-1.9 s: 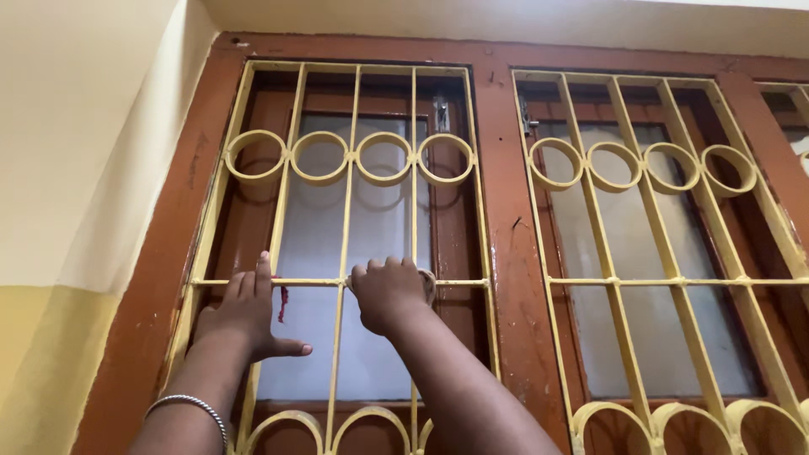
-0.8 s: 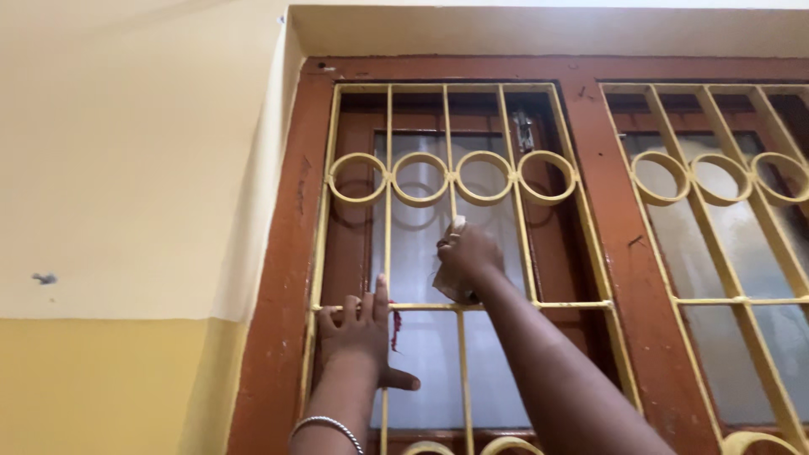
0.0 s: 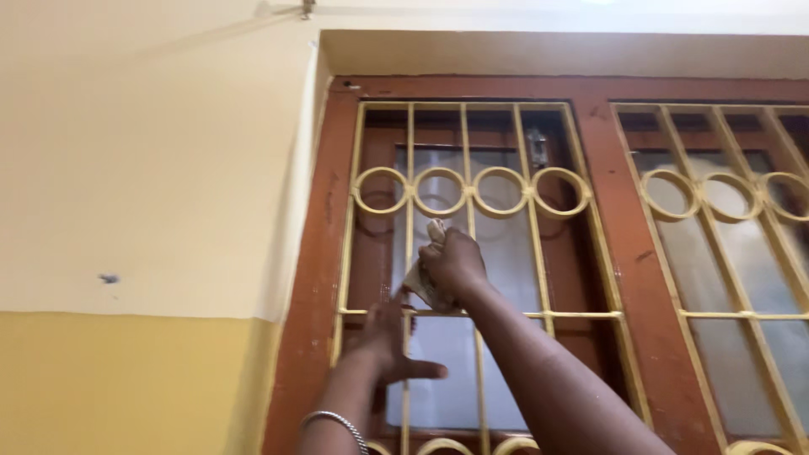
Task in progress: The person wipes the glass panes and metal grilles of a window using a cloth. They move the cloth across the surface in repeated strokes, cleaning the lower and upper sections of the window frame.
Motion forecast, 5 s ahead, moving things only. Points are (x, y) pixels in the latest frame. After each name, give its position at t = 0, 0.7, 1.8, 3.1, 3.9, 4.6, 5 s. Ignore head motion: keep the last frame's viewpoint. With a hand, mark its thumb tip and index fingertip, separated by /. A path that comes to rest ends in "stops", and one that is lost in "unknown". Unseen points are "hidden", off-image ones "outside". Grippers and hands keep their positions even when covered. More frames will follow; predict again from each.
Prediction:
beige cleaning cloth: (427, 268) (406, 244) (457, 258) (520, 232) (556, 279) (633, 262) (630, 231)
left hand: (441, 381)/(403, 281) (439, 375)/(395, 280) (432, 390)/(394, 280) (525, 307)/(468, 240) (506, 303)/(464, 238) (590, 299)/(570, 257) (592, 299)/(571, 258)
right hand: (423, 250)/(441, 243) (407, 232)/(413, 237) (452, 236)/(459, 234) (522, 239)/(518, 238) (556, 270)/(557, 257) (632, 267)/(637, 252) (640, 223)/(637, 217)

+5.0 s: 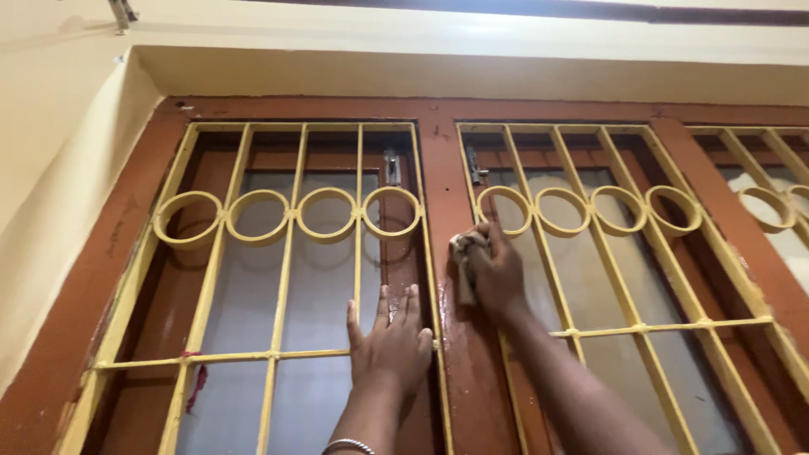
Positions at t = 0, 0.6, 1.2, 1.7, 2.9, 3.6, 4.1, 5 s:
beige cleaning cloth: (464, 254) (475, 272) (477, 256) (503, 257) (592, 318) (606, 291) (589, 258) (604, 274)
left hand: (424, 331)/(409, 286) (422, 328)/(408, 289) (419, 331)/(410, 310) (429, 326)/(415, 274) (536, 343)/(499, 318) (545, 354)/(495, 310) (613, 332)/(525, 275) (629, 357)/(564, 289)
right hand: (471, 244)/(471, 239) (484, 282)/(481, 265) (482, 241)/(478, 243) (516, 253)/(526, 243) (636, 359)/(608, 323) (618, 320)/(607, 294) (586, 281)/(598, 269) (603, 301)/(609, 292)

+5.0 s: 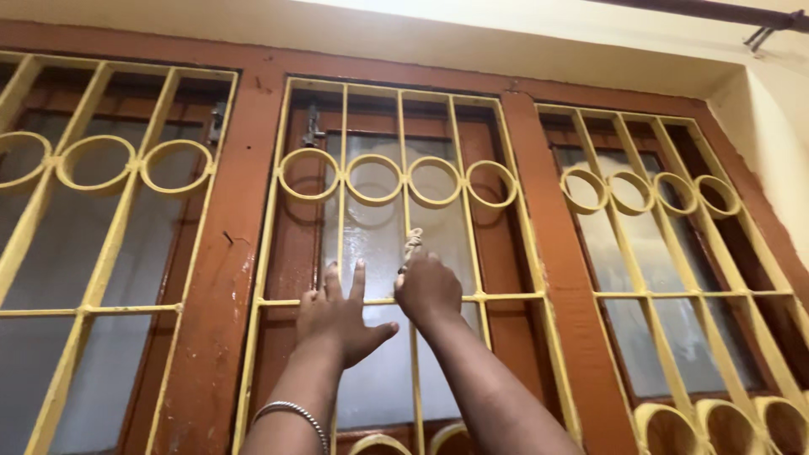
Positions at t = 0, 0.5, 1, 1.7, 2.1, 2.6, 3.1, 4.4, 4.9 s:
beige cleaning cloth: (412, 248) (436, 290) (430, 293) (437, 297) (469, 257) (449, 211) (458, 251) (507, 291) (549, 258)
left hand: (399, 329)/(356, 260) (390, 346)/(366, 289) (386, 350)/(363, 293) (400, 311)/(358, 274) (456, 300)/(400, 243) (463, 305)/(398, 237) (462, 323)/(416, 253) (437, 357)/(428, 283) (572, 335)/(523, 255)
right hand: (404, 274)/(417, 266) (469, 305)/(448, 295) (458, 312)/(445, 294) (467, 331)/(444, 285) (475, 268)/(482, 252) (457, 220)/(457, 205) (463, 270)/(454, 248) (520, 310)/(493, 284) (556, 289)/(541, 268)

